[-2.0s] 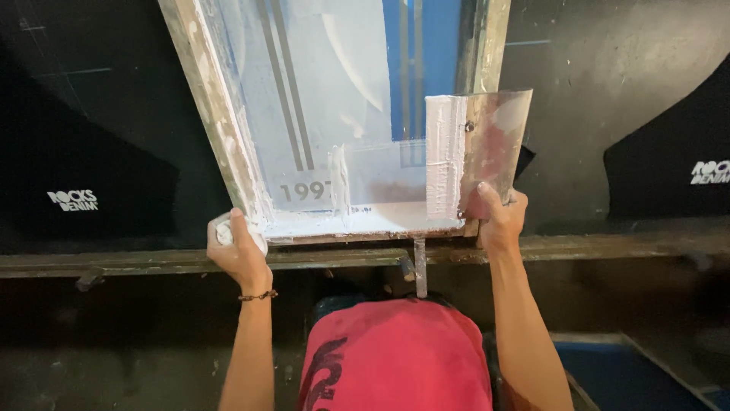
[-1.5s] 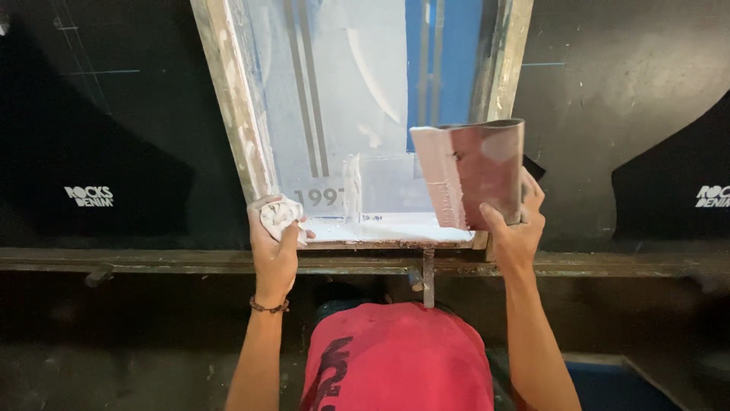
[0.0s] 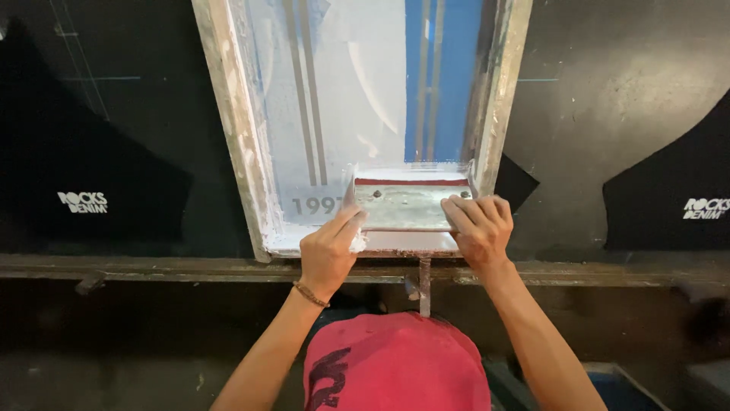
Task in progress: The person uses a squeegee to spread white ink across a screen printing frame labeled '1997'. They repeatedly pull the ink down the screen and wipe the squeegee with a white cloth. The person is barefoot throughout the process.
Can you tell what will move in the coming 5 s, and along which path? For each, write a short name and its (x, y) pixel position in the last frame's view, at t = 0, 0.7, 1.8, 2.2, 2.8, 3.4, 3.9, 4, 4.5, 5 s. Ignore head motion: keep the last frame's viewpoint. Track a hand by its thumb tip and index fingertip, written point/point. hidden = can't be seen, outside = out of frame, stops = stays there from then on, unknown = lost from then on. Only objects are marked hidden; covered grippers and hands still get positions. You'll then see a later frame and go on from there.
metal squeegee: (411, 203) (405, 212) (415, 245) (404, 241) (383, 232) (383, 231) (384, 225) (386, 221) (415, 195) (413, 247)
crumpled white cloth: (357, 241) (355, 261) (366, 279) (353, 264) (330, 228) (329, 226) (330, 221) (333, 216) (362, 224) (364, 284)
left hand: (359, 226)/(366, 214) (362, 251)/(362, 238) (368, 264)/(373, 256) (367, 253)/(363, 243) (348, 229)/(341, 215) (343, 229)/(337, 217) (346, 226)/(339, 212) (349, 222)/(340, 208) (372, 212)/(369, 198) (368, 266)/(372, 258)
right hand: (448, 202)/(446, 204) (436, 201)/(437, 202) (454, 249)/(452, 250) (444, 237)/(449, 235) (416, 234)/(428, 223) (417, 234)/(425, 223) (415, 230)/(430, 223) (420, 230)/(435, 227) (453, 194)/(457, 191) (448, 246)/(448, 249)

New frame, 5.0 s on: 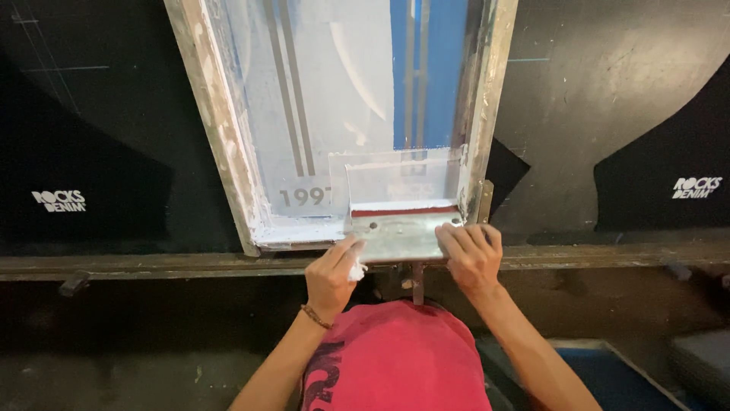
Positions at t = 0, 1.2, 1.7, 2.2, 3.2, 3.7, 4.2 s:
wooden screen printing frame marked 1997: (348, 108) (348, 108) (348, 108) (348, 108) (348, 108) (348, 108) (351, 83)
metal squeegee: (405, 232) (403, 219) (403, 237) (400, 248) (470, 175) (506, 162) (499, 163)
crumpled white cloth: (356, 271) (351, 259) (353, 271) (350, 283) (221, 221) (205, 188) (201, 175)
left hand: (359, 252)/(363, 244) (361, 244)/(359, 231) (364, 256)/(361, 244) (360, 266)/(357, 255) (226, 203)/(223, 197) (207, 173)/(208, 167) (216, 166)/(202, 158)
right hand: (440, 229)/(441, 232) (441, 217)/(437, 222) (449, 238)/(435, 235) (447, 253)/(432, 251) (483, 203)/(493, 200) (489, 184)/(496, 191) (488, 185)/(493, 191)

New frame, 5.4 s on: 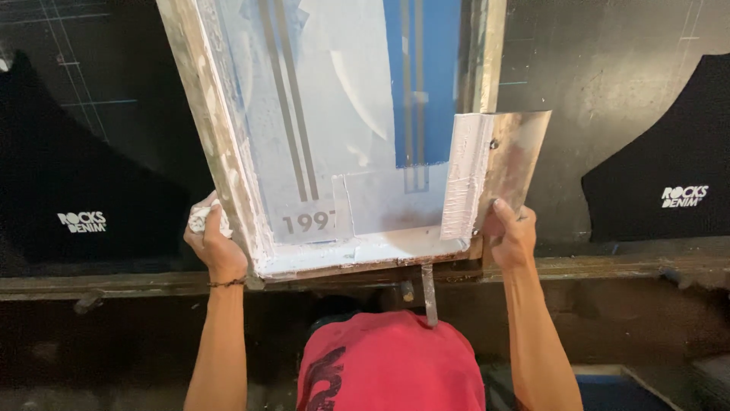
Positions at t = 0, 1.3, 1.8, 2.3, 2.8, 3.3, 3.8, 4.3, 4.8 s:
wooden screen printing frame marked 1997: (346, 126) (347, 162) (346, 163) (345, 160) (350, 148) (348, 114) (346, 109) (354, 115) (354, 115)
metal squeegee: (492, 176) (501, 173) (496, 177) (494, 176) (492, 186) (494, 167) (494, 176) (504, 171) (414, 198)
crumpled white cloth: (206, 218) (202, 224) (201, 222) (202, 225) (210, 228) (203, 208) (201, 221) (128, 273) (181, 277)
left hand: (219, 201)/(219, 190) (208, 217)/(214, 195) (207, 215)/(209, 193) (208, 217)/(212, 194) (226, 215)/(223, 201) (221, 196)/(219, 181) (202, 206)/(200, 195) (135, 266)/(127, 244) (197, 269)/(202, 253)
right hand: (493, 196)/(495, 213) (508, 208)/(500, 195) (502, 209)/(497, 192) (501, 210)/(495, 195) (490, 208)/(495, 232) (495, 191)/(499, 218) (488, 196)/(490, 220) (495, 215)/(476, 229) (417, 236)/(393, 245)

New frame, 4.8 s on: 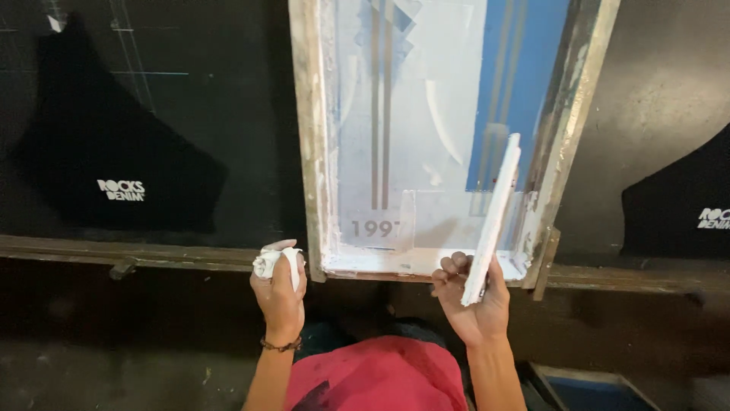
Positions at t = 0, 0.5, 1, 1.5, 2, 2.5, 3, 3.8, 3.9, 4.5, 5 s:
wooden screen printing frame marked 1997: (439, 128) (439, 128) (439, 128) (439, 128) (439, 128) (439, 128) (439, 128) (439, 128) (439, 128) (447, 130) (444, 142)
metal squeegee: (493, 219) (384, 229) (268, 257) (258, 270) (315, 281) (462, 286) (520, 273) (587, 193) (583, 194) (568, 196) (572, 190)
crumpled white cloth: (275, 265) (216, 266) (120, 302) (103, 306) (180, 310) (321, 298) (380, 251) (294, 212) (292, 210) (307, 204) (309, 211)
left hand: (289, 259)/(293, 245) (228, 265)/(239, 252) (131, 302)/(142, 291) (115, 310)/(127, 299) (177, 295)/(189, 300) (333, 288)/(330, 285) (411, 254)/(397, 232) (305, 199)/(297, 193) (302, 199)/(295, 192) (315, 192)/(311, 183) (318, 192)/(313, 180)
right hand: (491, 253)/(470, 259) (386, 260)/(371, 279) (270, 290)/(256, 303) (258, 304)/(241, 317) (308, 322)/(306, 293) (471, 316)/(455, 317) (522, 309)/(506, 315) (581, 214)/(580, 237) (580, 215)/(579, 237) (564, 219)/(566, 238) (570, 214)/(576, 231)

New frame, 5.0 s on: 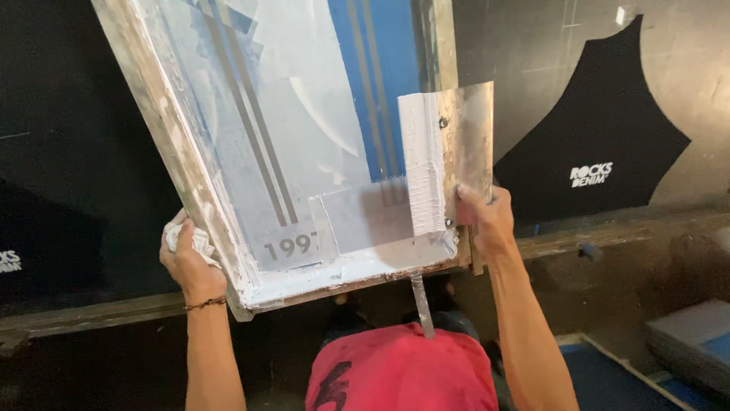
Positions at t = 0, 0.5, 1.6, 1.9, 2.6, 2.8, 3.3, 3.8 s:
wooden screen printing frame marked 1997: (306, 137) (309, 148) (319, 146) (322, 148) (323, 161) stops
metal squeegee: (447, 160) (461, 151) (467, 162) (461, 162) (459, 164) (461, 165) (452, 169) (452, 165)
crumpled white cloth: (187, 240) (173, 252) (191, 243) stops
left hand: (192, 218)/(187, 206) (179, 230)/(172, 214) (197, 223)/(193, 208) (196, 223)/(191, 208) (194, 224)/(187, 208) stops
right hand: (449, 184)/(462, 199) (457, 176)/(466, 195) (461, 183)/(467, 199) (464, 191)/(469, 208) (461, 190)/(467, 211) (461, 191)/(467, 209) (457, 193)/(467, 218) (460, 195)/(468, 216)

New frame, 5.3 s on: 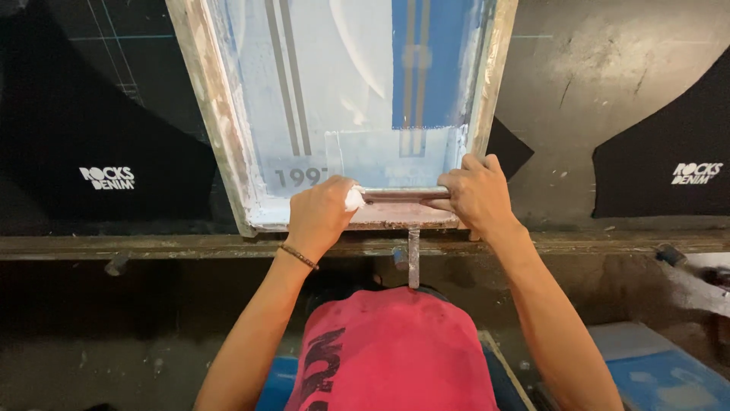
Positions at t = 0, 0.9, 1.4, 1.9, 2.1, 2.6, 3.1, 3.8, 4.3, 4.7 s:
wooden screen printing frame marked 1997: (351, 98) (351, 98) (351, 98) (351, 98) (351, 98) (351, 98) (351, 98) (351, 98) (351, 98) (353, 66)
metal squeegee: (401, 204) (408, 167) (403, 186) (401, 221) (405, 176) (402, 209) (399, 220) (397, 239) (478, 158) (501, 146)
crumpled white cloth: (354, 199) (351, 185) (352, 226) (352, 253) (352, 215) (353, 250) (351, 256) (341, 272) (200, 201) (203, 155)
left hand: (357, 202)/(353, 192) (357, 170)/(357, 159) (354, 208)/(357, 195) (353, 236)/(357, 225) (351, 193)/(360, 184) (355, 230)/(361, 218) (351, 235)/(358, 226) (355, 248)/(354, 238) (218, 181)/(214, 181) (213, 141)/(215, 133)
right hand: (427, 201)/(447, 190) (432, 166)/(453, 160) (435, 191)/(440, 187) (444, 224)/(440, 220) (448, 179)/(447, 177) (448, 215)/(435, 213) (447, 222)/(434, 218) (443, 237)/(439, 238) (474, 185)/(495, 178) (486, 166)/(493, 178)

